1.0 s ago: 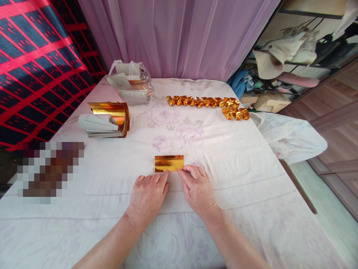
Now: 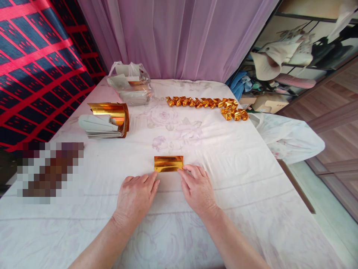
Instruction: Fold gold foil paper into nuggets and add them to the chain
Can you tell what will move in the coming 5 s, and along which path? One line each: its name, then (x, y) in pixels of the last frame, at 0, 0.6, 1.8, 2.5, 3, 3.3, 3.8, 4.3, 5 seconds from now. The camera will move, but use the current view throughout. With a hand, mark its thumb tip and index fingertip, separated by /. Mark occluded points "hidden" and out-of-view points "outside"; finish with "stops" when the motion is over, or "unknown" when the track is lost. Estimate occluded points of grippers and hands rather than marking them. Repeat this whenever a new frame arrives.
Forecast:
gold foil paper sheet: (169, 164) (169, 164) (169, 164) (169, 165) (169, 164) (169, 164) (170, 169) (170, 172) (168, 175)
left hand: (156, 179)/(155, 175) (154, 178)/(155, 175) (153, 175)/(152, 175) (151, 172)/(150, 173) (151, 172)/(152, 165) (152, 173)/(153, 167) (150, 174)/(154, 174) (150, 175)/(153, 173) (150, 172)/(150, 161)
right hand: (184, 177)/(175, 169) (176, 180)/(172, 172) (187, 175)/(181, 172) (185, 170)/(183, 168) (188, 171)/(183, 170) (187, 172)/(183, 172) (188, 170)/(183, 170) (189, 172)/(183, 169) (185, 169)/(184, 171)

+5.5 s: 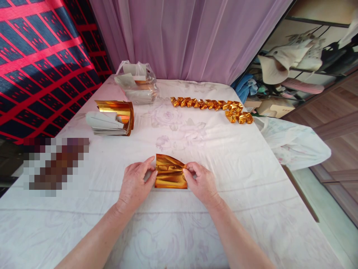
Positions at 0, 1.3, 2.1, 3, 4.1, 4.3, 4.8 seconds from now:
gold foil paper sheet: (171, 173) (172, 168) (172, 168) (173, 169) (172, 168) (172, 166) (171, 164)
left hand: (153, 171)/(155, 158) (163, 179)/(165, 172) (164, 181)/(164, 174) (163, 183)/(163, 172) (165, 183)/(166, 173) (164, 182)/(166, 174) (163, 186)/(168, 167)
right hand: (186, 169)/(185, 171) (188, 166)/(185, 162) (185, 169)/(181, 166) (188, 168)/(183, 164) (184, 182)/(181, 176) (185, 175)/(183, 178) (184, 169)/(183, 171)

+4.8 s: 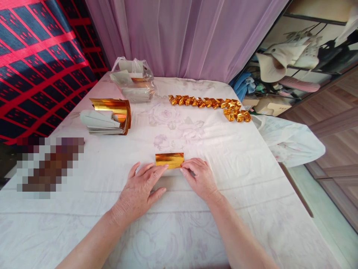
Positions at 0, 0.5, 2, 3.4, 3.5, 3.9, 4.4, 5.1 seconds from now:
left hand: (162, 186)/(166, 166) (163, 188)/(168, 171) (178, 203)/(174, 174) stops
right hand: (183, 168)/(181, 171) (183, 167)/(182, 167) (181, 164)/(182, 168) (181, 164)/(181, 168) (181, 164)/(181, 168) (183, 164)/(181, 163) (182, 164)/(181, 166) (181, 170)/(180, 166)

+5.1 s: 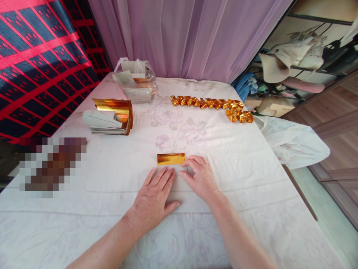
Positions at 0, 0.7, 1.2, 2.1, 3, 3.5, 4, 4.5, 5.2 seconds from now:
gold foil paper sheet: (171, 162) (171, 162) (171, 162) (171, 162) (172, 165) (172, 164) (171, 169) (174, 170) (177, 172)
left hand: (180, 202)/(176, 175) (180, 199)/(177, 175) (173, 195)/(170, 176) (160, 186)/(161, 178) (156, 179)/(159, 169) (157, 180)/(160, 168) (161, 185)/(164, 184) (160, 183)/(165, 185) (172, 192)/(172, 184)
right hand: (182, 170)/(182, 167) (181, 169)/(183, 169) (180, 170)/(182, 169) (180, 171)/(182, 169) (187, 174)/(182, 165) (188, 175)/(183, 173) (186, 177)/(182, 177) (186, 169)/(188, 154) (186, 178)/(184, 163)

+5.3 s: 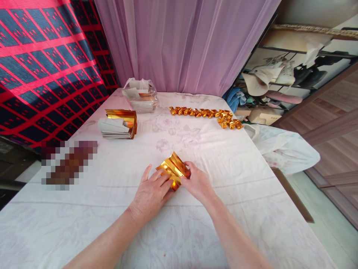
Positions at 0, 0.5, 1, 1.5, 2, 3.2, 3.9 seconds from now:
left hand: (172, 188)/(173, 184) (171, 186)/(171, 181) (184, 183)/(177, 175) (168, 177)/(175, 176) (166, 175)/(172, 175) (168, 178)/(168, 169) (184, 198)/(181, 180)
right hand: (184, 178)/(181, 165) (183, 176)/(180, 165) (188, 168)/(180, 158) (192, 183)/(177, 168) (189, 173)/(182, 175) (184, 169)/(186, 169) (184, 168)/(188, 170)

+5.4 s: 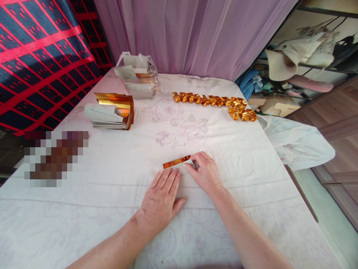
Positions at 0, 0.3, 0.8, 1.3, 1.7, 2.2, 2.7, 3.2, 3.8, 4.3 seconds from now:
left hand: (184, 198)/(182, 174) (184, 198)/(181, 175) (184, 196)/(181, 175) (184, 196)/(180, 174) (185, 196)/(182, 175) (185, 196)/(180, 175) (173, 200)/(172, 179) (173, 199)/(171, 179) (164, 178)/(167, 170) (170, 172)/(168, 165)
right hand: (186, 162)/(189, 162) (186, 162)/(189, 161) (184, 170)/(188, 165) (190, 167)/(193, 165) (194, 166)/(193, 166) (193, 166)/(193, 165) (193, 166)/(192, 167) (183, 169)/(185, 173) (193, 166)/(193, 159) (195, 168)/(191, 159)

